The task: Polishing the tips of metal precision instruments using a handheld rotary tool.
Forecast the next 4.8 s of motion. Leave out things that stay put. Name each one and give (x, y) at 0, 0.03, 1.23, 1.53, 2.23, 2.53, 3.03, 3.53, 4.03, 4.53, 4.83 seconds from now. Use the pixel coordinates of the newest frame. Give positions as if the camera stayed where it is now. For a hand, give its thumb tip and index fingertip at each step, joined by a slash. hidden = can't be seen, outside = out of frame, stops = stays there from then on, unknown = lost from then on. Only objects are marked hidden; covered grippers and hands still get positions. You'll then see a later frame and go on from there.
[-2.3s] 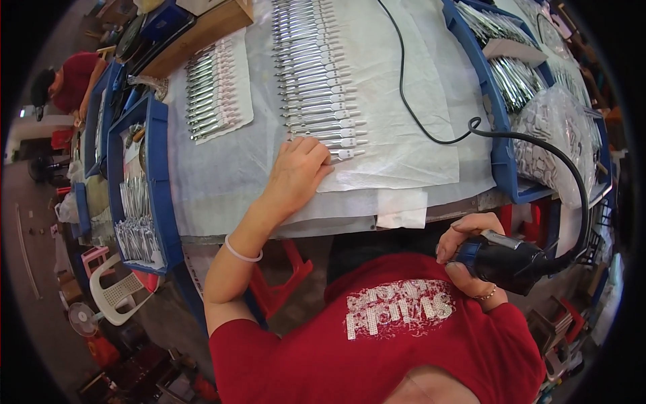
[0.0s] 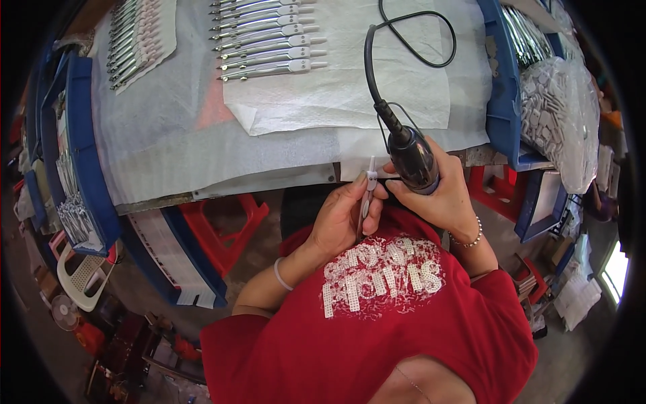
black and blue corded rotary tool: (412, 162) (412, 161) (438, 269) (429, 265) (413, 260) (403, 255) (414, 264) (424, 263) (412, 255) (420, 265) (416, 259)
silver drawing compass: (366, 199) (366, 199) (371, 191) stops
left hand: (356, 173)/(380, 193) (356, 172)/(380, 192) (378, 190)/(393, 191) (377, 190)/(394, 191) (381, 193)/(396, 196) (383, 196)/(395, 199) (380, 192)/(393, 198) (378, 190)/(393, 198) (382, 192)/(390, 205) (379, 191)/(393, 198) (378, 192)/(393, 196)
right hand: (394, 185)/(398, 151) (394, 185)/(398, 151) (412, 323)/(447, 272) (401, 317)/(430, 266) (394, 289)/(413, 261) (384, 279)/(396, 262) (390, 291)/(411, 261) (397, 292)/(421, 261) (396, 272)/(406, 254) (404, 290)/(420, 264) (400, 285)/(412, 260)

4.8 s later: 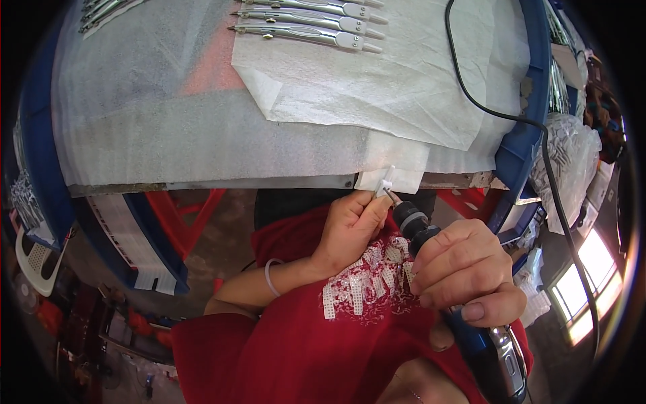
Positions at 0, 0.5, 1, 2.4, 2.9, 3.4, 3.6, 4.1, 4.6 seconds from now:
black and blue corded rotary tool: (464, 306) (463, 310) (472, 304) (496, 211) (497, 195) (499, 190) (501, 197) (492, 242) (494, 256)
right hand: (443, 326)/(465, 309) (431, 326)/(462, 304) (435, 336)/(480, 301) (444, 219)/(467, 180) (449, 202)/(472, 163) (450, 196)/(472, 155) (452, 204)/(476, 163) (437, 249)/(466, 208) (448, 264)/(475, 227)

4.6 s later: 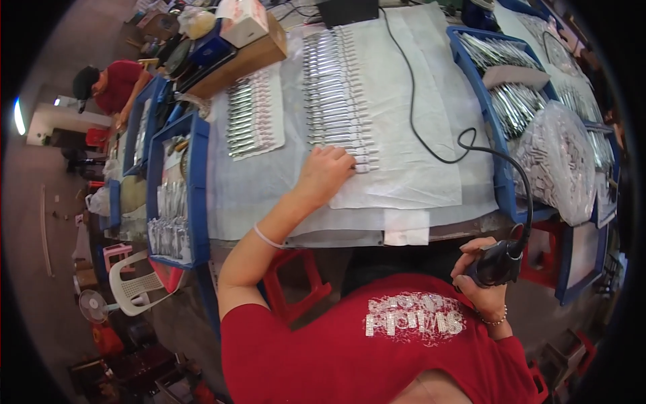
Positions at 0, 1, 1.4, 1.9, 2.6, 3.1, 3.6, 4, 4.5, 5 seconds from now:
black and blue corded rotary tool: (495, 265) (476, 257) (451, 239) (461, 231) (419, 267) (413, 268) (408, 263) stops
silver drawing compass: (345, 168) (404, 266) (402, 257) (407, 254) stops
left hand: (352, 173)/(352, 166) (404, 253)/(421, 267) (396, 242)/(414, 259) (407, 251)/(421, 259) (415, 256)/(425, 259) stops
right hand: (453, 281)/(467, 247) (430, 272)/(441, 236) (418, 257)/(425, 232) (422, 253)/(431, 219) (409, 291)/(417, 267) (404, 283)/(410, 270) (399, 275)/(404, 265) (398, 294)/(412, 259) (401, 287)/(412, 262) (404, 273)/(410, 260)

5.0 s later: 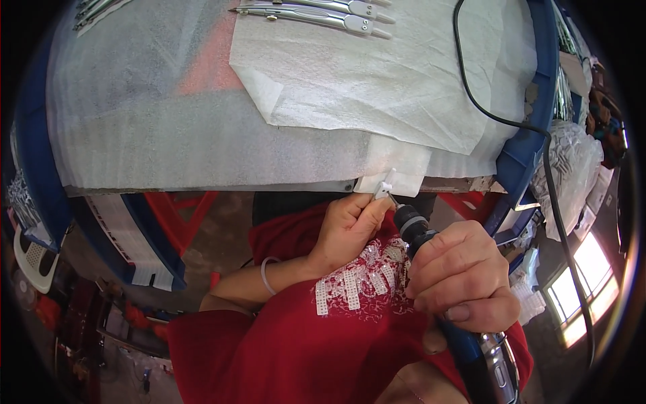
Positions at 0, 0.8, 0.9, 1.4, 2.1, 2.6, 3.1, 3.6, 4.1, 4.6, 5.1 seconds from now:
black and blue corded rotary tool: (457, 310) (455, 320) (454, 320) (453, 313) (464, 316) (477, 326) (491, 205) (488, 226) (486, 229) (488, 270) (473, 276)
silver drawing compass: (378, 197) (378, 196) (378, 195) (378, 197) (376, 197) (377, 192) (337, 240) outside outside hidden hidden
silver drawing compass: (314, 16) (314, 16) (314, 16) (314, 16) (314, 16) (314, 16) (314, 16) (314, 16) (314, 16) (312, 15) (296, 34)
left hand: (387, 200)/(394, 212) (385, 198)/(384, 220) (386, 198)/(385, 220) (386, 199)/(382, 222) (385, 198)/(395, 208) (384, 196)/(392, 207) (340, 236)/(366, 215) (105, 0)/outside unknown
right hand: (438, 321)/(456, 310) (423, 340)/(452, 326) (423, 341)/(449, 327) (423, 334)/(450, 317) (430, 344)/(464, 317) (436, 342)/(493, 305) (437, 211)/(458, 175) (435, 235)/(464, 191) (431, 237)/(460, 192) (429, 270)/(469, 234) (421, 281)/(456, 248)

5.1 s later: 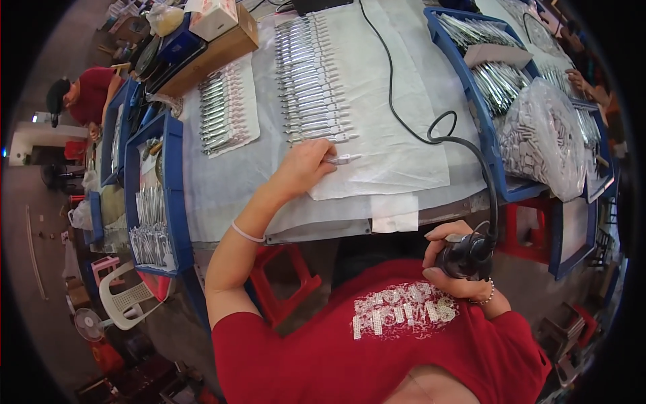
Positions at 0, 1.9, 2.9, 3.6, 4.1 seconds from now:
black and blue corded rotary tool: (465, 257) (419, 256) (449, 201) (408, 251) (400, 255)
silver drawing compass: (323, 160) (398, 242) stops
left hand: (331, 165)/(329, 156) (402, 239)/(413, 245) (395, 236)/(411, 243) (402, 239)/(405, 255) (403, 243)/(414, 246)
right hand: (422, 273)/(430, 235) (405, 294)/(418, 243) (412, 231)/(418, 193) (402, 294)/(405, 238) (392, 273)/(397, 255)

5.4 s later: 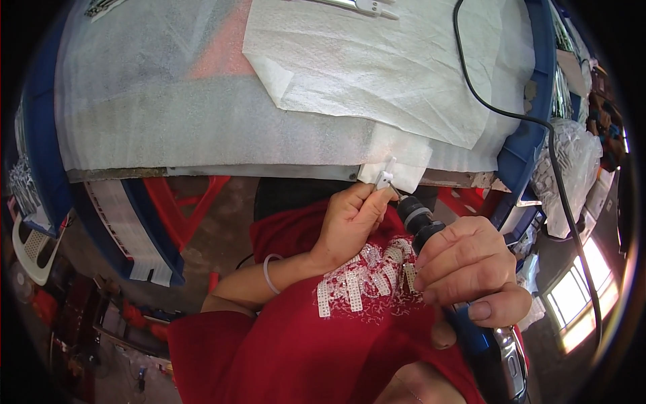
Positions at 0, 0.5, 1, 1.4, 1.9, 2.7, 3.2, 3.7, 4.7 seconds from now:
black and blue corded rotary tool: (465, 303) (462, 296) (468, 302) (464, 301) (464, 308) (468, 307) (521, 195) (531, 240) (473, 214)
silver drawing compass: (380, 188) (380, 189) (380, 188) (380, 187) (379, 186) (377, 187) (375, 217) (139, 13) hidden
right hand: (424, 337)/(472, 308) (442, 311)/(460, 298) (426, 336)/(478, 301) (420, 338)/(464, 307) (418, 333)/(472, 305) (420, 334)/(468, 296) (441, 209)/(457, 157) (473, 253)/(495, 194) (422, 233)/(441, 191)

